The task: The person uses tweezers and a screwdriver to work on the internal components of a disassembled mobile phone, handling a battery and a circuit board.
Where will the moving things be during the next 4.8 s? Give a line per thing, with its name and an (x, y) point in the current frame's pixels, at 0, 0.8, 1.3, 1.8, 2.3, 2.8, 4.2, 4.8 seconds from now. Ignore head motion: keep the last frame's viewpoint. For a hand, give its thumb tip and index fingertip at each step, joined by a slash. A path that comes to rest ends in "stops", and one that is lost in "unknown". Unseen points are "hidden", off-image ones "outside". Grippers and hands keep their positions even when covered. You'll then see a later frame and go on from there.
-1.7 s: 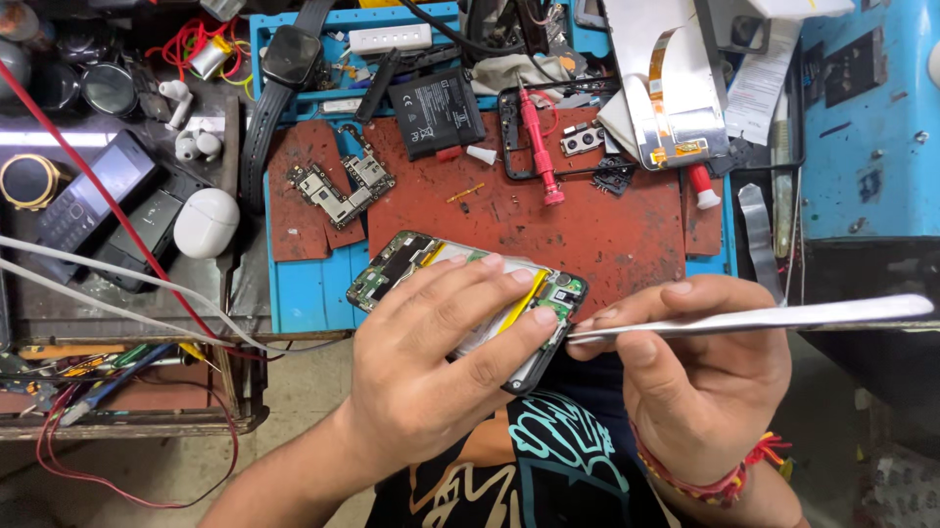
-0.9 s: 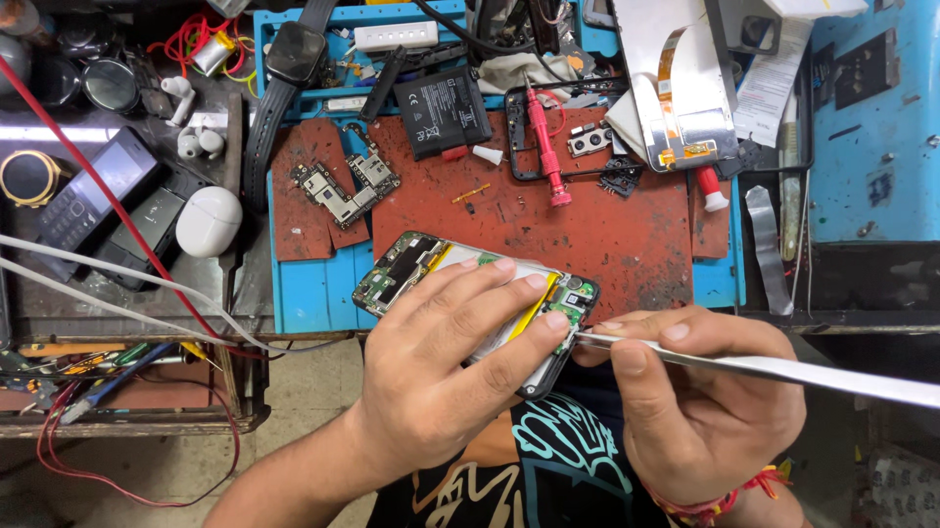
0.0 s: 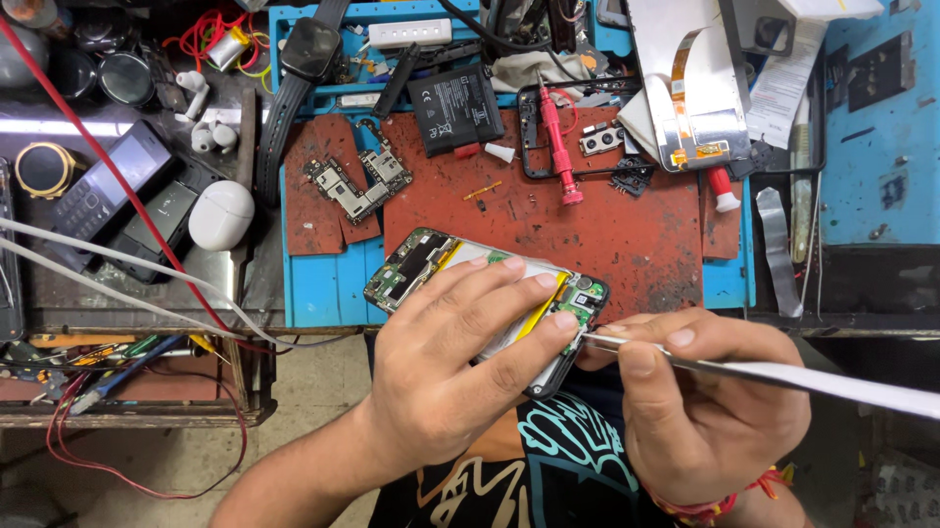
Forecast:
disassembled black smartphone: (486, 312) (482, 313) (481, 314) (484, 315) (484, 316) (485, 315) (492, 313) (515, 278)
long steel tweezers: (767, 373) (752, 313) (713, 291) (761, 377) (765, 359) (757, 318) (782, 305) (767, 384)
left hand: (540, 358)/(568, 314) (534, 362)/(560, 316) (533, 360)/(557, 319) (536, 364)/(561, 317) (532, 367)/(558, 322) (530, 373)/(558, 327) (537, 361)/(571, 315) (584, 330)/(615, 274)
right hand: (643, 344)/(683, 325) (633, 338)/(642, 321) (637, 330)/(634, 313) (630, 347)/(651, 338) (625, 349)/(640, 337) (622, 346)/(630, 334) (693, 327)/(691, 314) (691, 338)/(703, 326)

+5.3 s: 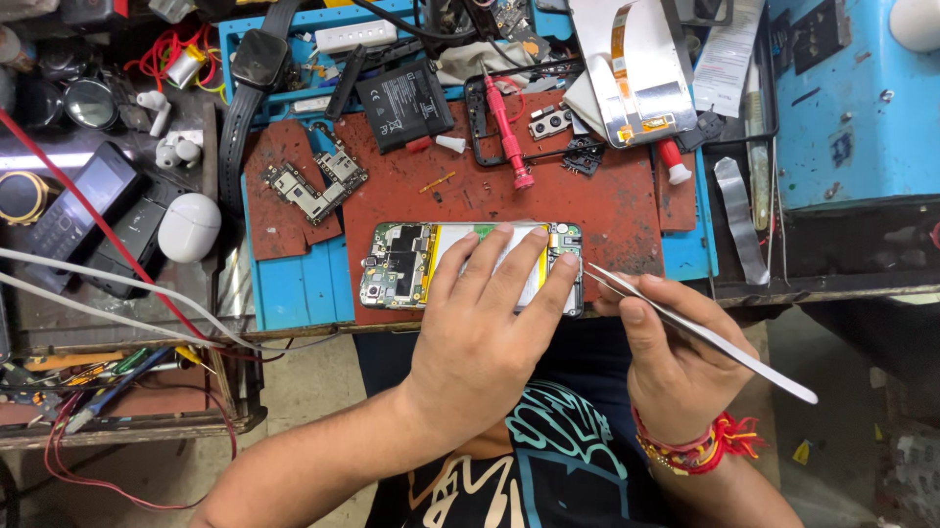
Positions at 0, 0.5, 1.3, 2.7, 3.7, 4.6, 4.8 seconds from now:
disassembled black smartphone: (472, 268) (472, 268) (470, 267) (444, 305) stops
long steel tweezers: (699, 333) (705, 339) (718, 323) (721, 326) (718, 299) (686, 266) (681, 263)
left hand: (544, 309)/(566, 253) (544, 310)/(566, 255) (541, 309)/(566, 255) (497, 349)/(512, 301) (499, 355)/(516, 302) stops
right hand: (632, 303)/(649, 279) (638, 305)/(652, 282) (652, 290)/(661, 276) (624, 315)/(641, 298) (611, 312)/(612, 299) (607, 303)/(598, 292) (608, 303)/(599, 292)

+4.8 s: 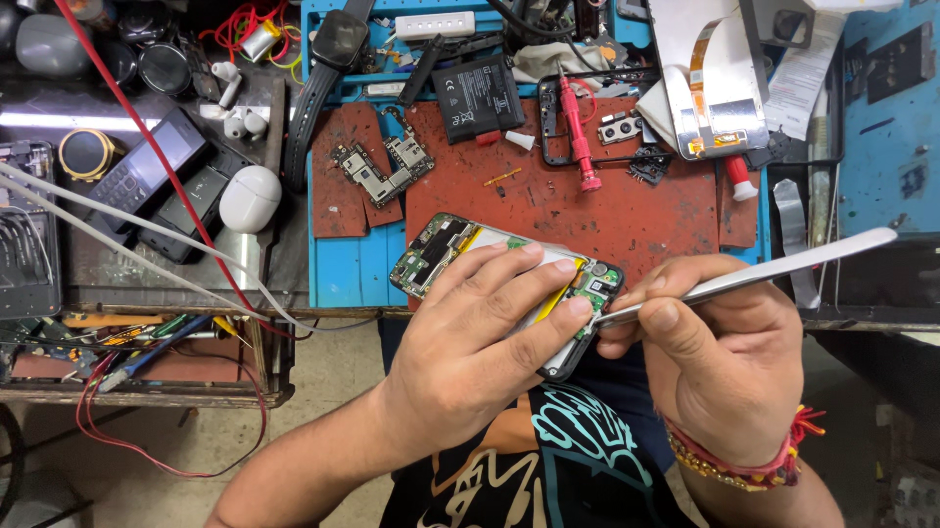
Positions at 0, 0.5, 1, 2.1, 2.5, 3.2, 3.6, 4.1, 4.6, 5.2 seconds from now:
long steel tweezers: (746, 276) (739, 270) (728, 265) (652, 361) (700, 400) (787, 339) (781, 364) (779, 326) (766, 294) (732, 289)
right hand: (665, 308)/(655, 297) (666, 304)/(655, 297) (671, 299)/(659, 293) (666, 340)/(641, 319) (659, 342)/(666, 337) (692, 329)/(723, 305) (669, 331)/(710, 314) (665, 326)/(679, 317) (669, 317)/(673, 308) (677, 320)/(674, 304)

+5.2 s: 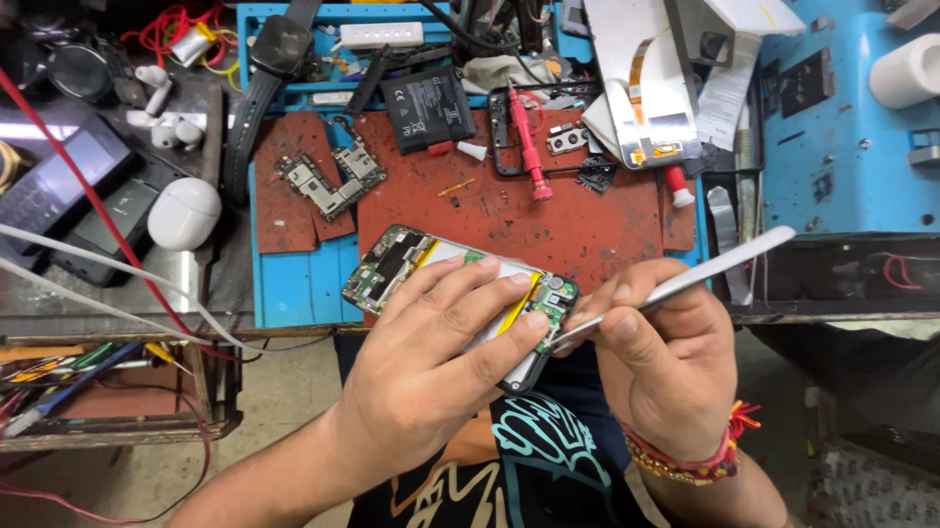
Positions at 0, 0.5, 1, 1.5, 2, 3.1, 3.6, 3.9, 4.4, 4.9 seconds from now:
long steel tweezers: (673, 287) (728, 325) (726, 359) (719, 310) (693, 287) (641, 368) (775, 375) (742, 349) (715, 362) (706, 388)
left hand: (506, 368)/(541, 312) (504, 365)/(539, 313) (505, 356)/(539, 311) (506, 368)/(536, 311) (506, 375)/(534, 311) (507, 359)/(537, 314) (510, 364)/(530, 317) stops
right hand: (625, 321)/(621, 305) (625, 328)/(643, 320) (615, 335)/(631, 324) (611, 331)/(618, 318) (616, 320)/(617, 312) (636, 337)/(626, 327) (668, 354)/(687, 330) (657, 358)/(663, 324) (621, 355)/(641, 318) (599, 355)/(614, 333)

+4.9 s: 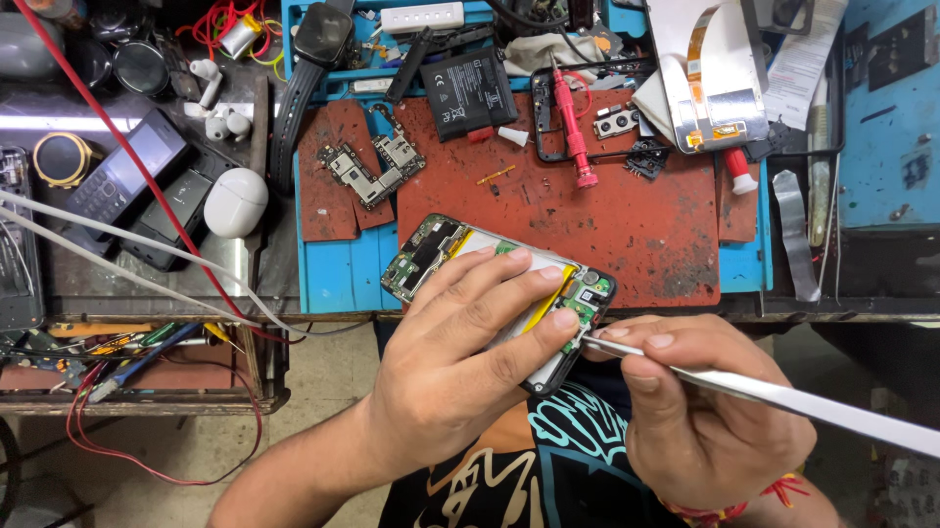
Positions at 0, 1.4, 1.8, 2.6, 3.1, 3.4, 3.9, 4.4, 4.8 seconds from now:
disassembled black smartphone: (498, 302) (502, 302) (502, 302) (501, 305) (503, 304) (506, 298) (514, 270) (532, 267) (527, 311)
long steel tweezers: (764, 393) (749, 298) (766, 392) (762, 318) (747, 296) (724, 263) (768, 197) (905, 264) (825, 320)
left hand: (545, 367)/(568, 313) (547, 370)/(575, 315) (547, 366)/(572, 314) (542, 375)/(568, 318) (546, 373)/(569, 320) (556, 366)/(565, 310) (575, 338)/(542, 240) (519, 288)/(509, 259) (564, 326)/(555, 270)
right hand: (645, 352)/(663, 329) (663, 331)/(656, 321) (652, 348)/(669, 329) (652, 338)/(645, 326) (683, 336)/(661, 332) (695, 307)/(662, 320) (607, 299)/(679, 279) (790, 284)/(811, 286) (787, 334)/(740, 317)

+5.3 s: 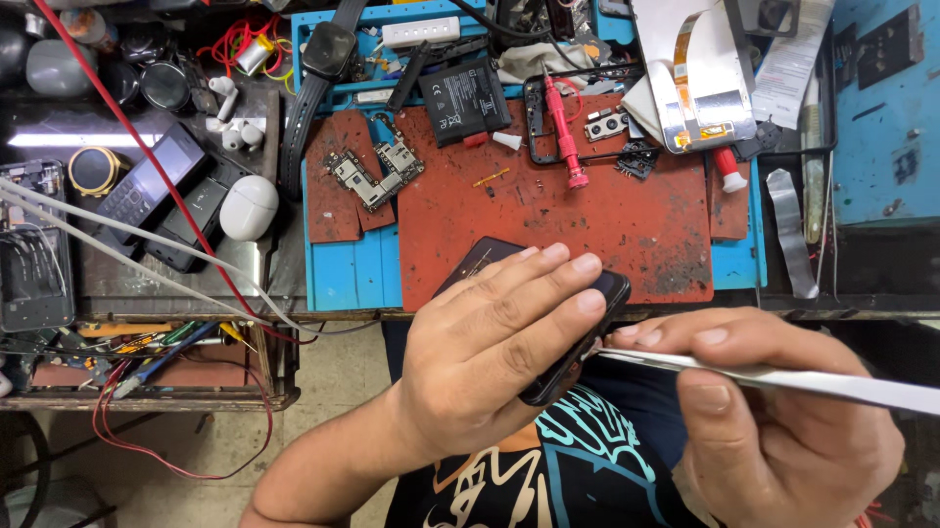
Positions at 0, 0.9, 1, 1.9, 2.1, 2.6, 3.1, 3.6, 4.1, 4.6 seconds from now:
long steel tweezers: (786, 378) (793, 417) (791, 408) (787, 341) (777, 322) (770, 298) (831, 385) (675, 358) (717, 385) (864, 357)
right hand: (702, 359)/(712, 343) (674, 370)/(692, 351) (677, 360)/(687, 342) (694, 359)/(680, 338) (693, 348)/(676, 332) (694, 338)/(669, 324) (749, 351)/(759, 327) (694, 339)/(666, 313) (692, 340)/(689, 322) (803, 362)/(793, 336)

